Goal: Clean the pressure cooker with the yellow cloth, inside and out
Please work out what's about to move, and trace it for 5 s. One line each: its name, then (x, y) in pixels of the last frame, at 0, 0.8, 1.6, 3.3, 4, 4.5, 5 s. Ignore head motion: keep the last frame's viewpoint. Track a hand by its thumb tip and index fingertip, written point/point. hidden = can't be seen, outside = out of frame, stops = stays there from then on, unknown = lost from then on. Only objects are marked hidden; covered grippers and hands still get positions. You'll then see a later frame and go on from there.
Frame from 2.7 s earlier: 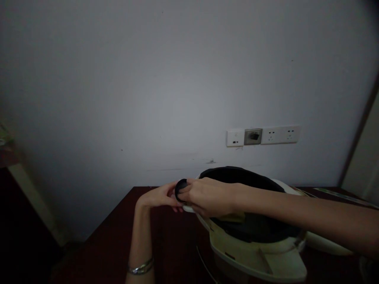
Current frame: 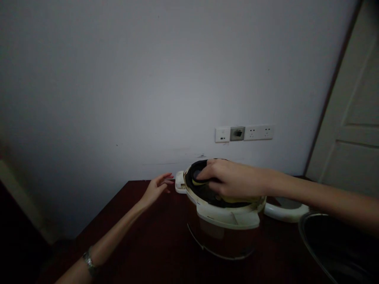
yellow and gray cloth: hidden (215, 210) outside hidden (246, 253) (259, 227) (251, 261)
orange and white pressure cooker: (223, 211) (223, 211) (225, 215) (229, 220) (230, 220) (231, 224) (231, 224)
left hand: (170, 185)/(173, 174) (182, 189)/(181, 171) (180, 173)/(181, 173) (185, 173)/(186, 176) (179, 176)/(183, 177) (182, 178)/(183, 181) (179, 182)/(180, 184)

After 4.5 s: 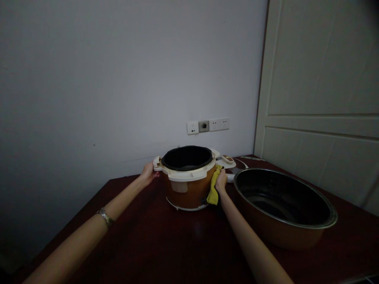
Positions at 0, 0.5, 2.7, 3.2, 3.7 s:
yellow and gray cloth: (214, 186) (203, 201) hidden hidden (154, 194)
right hand: (222, 169)/(217, 173) (205, 197)/(202, 184) (212, 171)/(208, 160) (213, 175)/(208, 164) (214, 186)/(206, 179)

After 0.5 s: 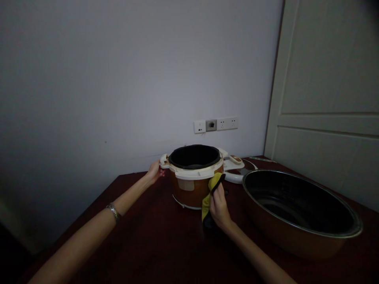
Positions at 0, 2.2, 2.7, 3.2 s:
yellow and gray cloth: (210, 200) hidden hidden (161, 191)
right hand: (212, 196)/(209, 182) (220, 170)/(216, 159) (221, 174)/(216, 163) (222, 186)/(214, 178)

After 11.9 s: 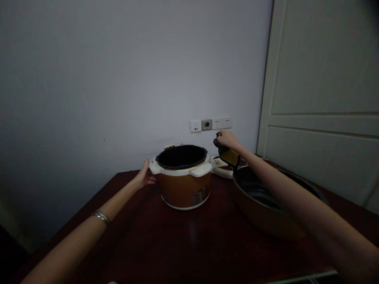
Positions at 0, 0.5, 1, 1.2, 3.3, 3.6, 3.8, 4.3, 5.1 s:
yellow and gray cloth: (227, 155) (219, 163) (215, 166) (215, 166) (208, 172) (209, 174) (204, 179) (208, 172) (204, 179)
left hand: (150, 159)/(158, 169) (157, 159)/(160, 163) (155, 163)/(156, 163) (155, 163)/(156, 163) (159, 160)/(165, 160) stops
right hand: (218, 140)/(215, 139) (202, 143)/(202, 149) (200, 148)/(200, 153) (200, 149)/(200, 154) (208, 172)/(212, 161) (207, 174)/(214, 165) (200, 186)/(204, 172) (209, 174)/(213, 165) (198, 185)/(205, 170)

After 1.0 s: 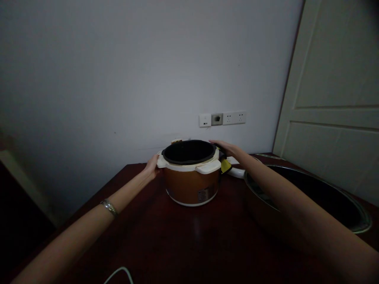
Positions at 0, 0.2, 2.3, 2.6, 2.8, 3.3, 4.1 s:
yellow and gray cloth: (224, 163) (225, 164) (216, 170) (217, 172) (212, 177) (217, 170) (211, 177)
left hand: (161, 157)/(163, 157) (161, 157)/(162, 157) (166, 154)/(171, 154) stops
right hand: (209, 143)/(208, 149) (209, 145)/(209, 150) (216, 170)/(222, 158) (216, 172)/(223, 163) (207, 184)/(212, 169) (217, 172)/(222, 162) (204, 182)/(213, 167)

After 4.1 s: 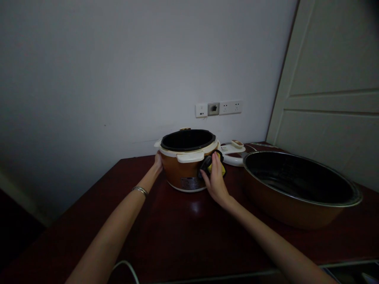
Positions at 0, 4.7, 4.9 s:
yellow and gray cloth: (211, 164) (225, 133) (222, 133)
left hand: (162, 149)/(167, 148) (164, 134)/(166, 135) (155, 136)/(158, 134)
right hand: (204, 170)/(213, 154) (213, 126)/(212, 119) (211, 128)/(211, 123)

